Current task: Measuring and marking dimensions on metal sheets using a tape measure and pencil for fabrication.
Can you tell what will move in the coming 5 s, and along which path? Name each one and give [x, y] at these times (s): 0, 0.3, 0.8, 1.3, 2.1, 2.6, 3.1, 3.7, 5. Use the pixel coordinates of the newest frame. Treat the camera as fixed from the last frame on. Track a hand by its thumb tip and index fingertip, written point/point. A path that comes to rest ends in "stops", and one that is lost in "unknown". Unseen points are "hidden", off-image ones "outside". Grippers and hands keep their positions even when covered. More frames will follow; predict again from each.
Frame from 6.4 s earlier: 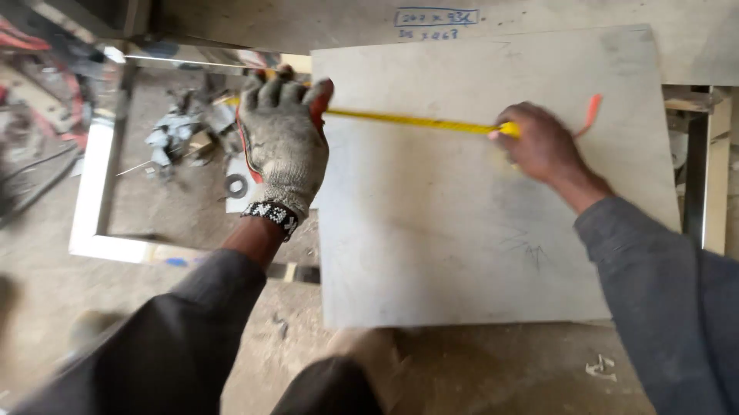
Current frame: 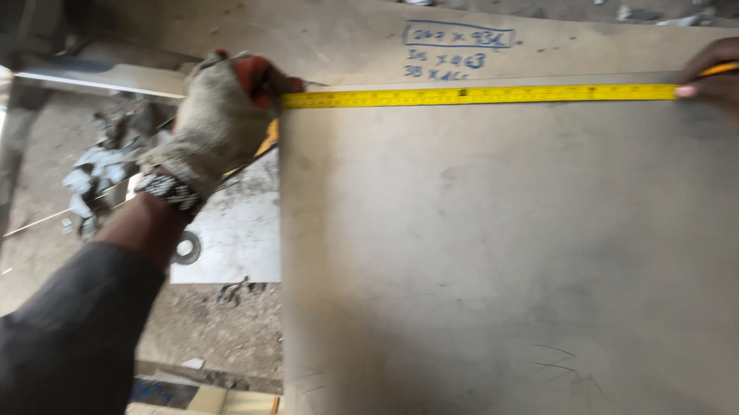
yellow tape measure: [479, 95] [484, 96] [487, 95] [488, 99] [487, 107] [485, 106] [490, 103] [495, 111] [489, 104]
orange pencil: [718, 69] [708, 71] [695, 75] [697, 80] hidden hidden [705, 94] [697, 97] outside
left hand: [262, 97]/[293, 93] [255, 97]/[297, 95] [249, 106]/[294, 99] [260, 104]/[297, 103] [255, 99]/[294, 98] [250, 102]/[293, 97] [262, 95]/[298, 94] [296, 95]/[323, 74] [682, 100]/[670, 106]
right hand: [672, 91]/[679, 85] [670, 88]/[671, 85] [669, 87]/[661, 74] [665, 97]/[662, 88] unknown

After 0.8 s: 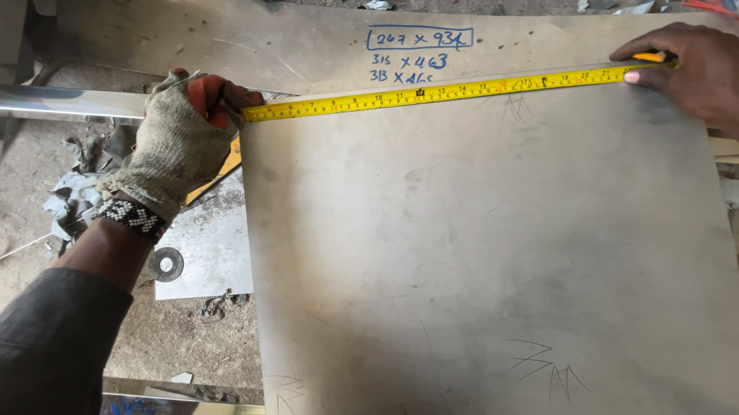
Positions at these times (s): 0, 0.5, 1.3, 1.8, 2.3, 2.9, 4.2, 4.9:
yellow tape measure: [445, 91] [446, 95] [441, 103] [438, 102] [451, 99] [453, 106] [447, 99] [449, 99]
orange pencil: [649, 56] [651, 61] hidden hidden [665, 74] [652, 79] [735, 44] [673, 85]
left hand: [208, 118]/[252, 108] [218, 115]/[255, 112] [212, 110]/[251, 107] [206, 114]/[250, 106] [219, 107]/[256, 102] [252, 104]/[276, 81] [634, 83]/[624, 89] [631, 82]/[628, 84]

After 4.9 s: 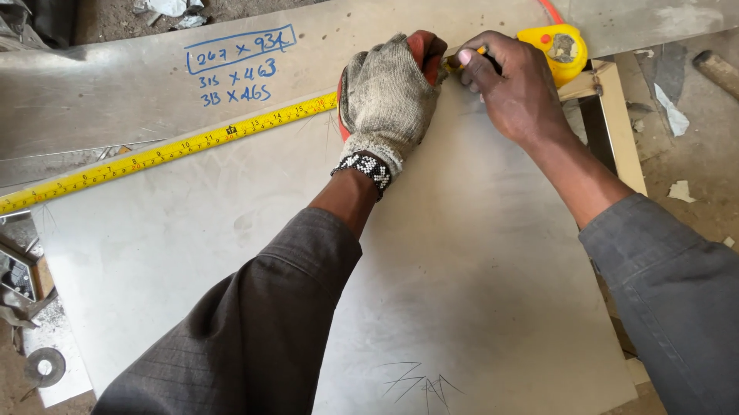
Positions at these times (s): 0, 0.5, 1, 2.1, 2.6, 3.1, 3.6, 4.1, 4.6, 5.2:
yellow tape measure: [263, 123] [262, 123] [262, 123] [264, 122] [262, 122] [265, 121] [265, 121] [267, 122] [267, 121] [457, 239]
orange pencil: [476, 53] [473, 55] [489, 43] [490, 44] [489, 48] [498, 33] [491, 46] hidden hidden hidden
left hand: [435, 60]/[436, 62] [433, 58]/[435, 61] [436, 65]/[433, 67] [435, 61]/[433, 65] [434, 59]/[433, 63] [437, 61]/[434, 62] [434, 55]/[433, 63] [436, 67]/[436, 61] [442, 75]/[428, 74] [430, 232]/[440, 220]
right hand: [464, 54]/[461, 66] [460, 59]/[457, 68] [469, 43]/[469, 73] [469, 51]/[465, 55] [474, 45]/[476, 63] [476, 34]/[477, 48] [475, 46]/[475, 62] [575, 32]/[557, 33] [528, 84]/[557, 70] [518, 253]/[523, 269]

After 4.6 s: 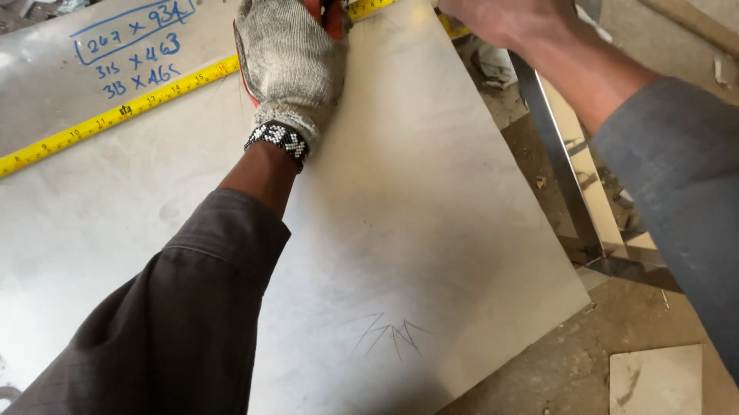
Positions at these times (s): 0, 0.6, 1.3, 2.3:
yellow tape measure: [167, 92] [386, 178] [279, 297] outside
grey rectangular metal sheet: [266, 236] [266, 236] [266, 236] [206, 232]
left hand: [343, 10]/[330, 13] [350, 172]/[361, 159] outside outside
right hand: [438, 11]/outside [448, 181]/[461, 199] [498, 162]/[494, 161] [698, 228]/[699, 193]

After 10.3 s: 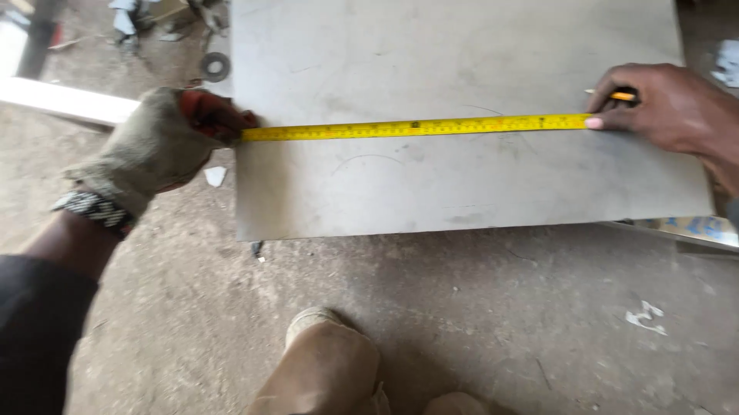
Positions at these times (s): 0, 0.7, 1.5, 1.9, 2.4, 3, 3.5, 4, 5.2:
yellow tape measure: [439, 127] [439, 125] [440, 124] [441, 125] [405, 127] [460, 122] [459, 121] [454, 121] [454, 121]
orange pencil: [620, 96] [626, 94] [621, 95] [619, 96] [624, 95] [696, 68] [703, 111] [678, 113] [680, 111]
left hand: [242, 136]/[249, 125] [231, 132]/[241, 129] [239, 138]/[247, 124] [249, 128]/[260, 112] [553, 112]/[556, 100] [591, 110]/[598, 106] [594, 106]/[598, 105] [590, 109]/[594, 103] [589, 109]/[596, 102]
right hand: [586, 124]/[593, 115] [596, 121]/[598, 109] [590, 122]/[595, 112] [592, 123]/[590, 116] [593, 123]/[591, 115] [654, 95]/[667, 69] [696, 109]/[668, 110] [670, 112]/[652, 118] [673, 110]/[652, 116]

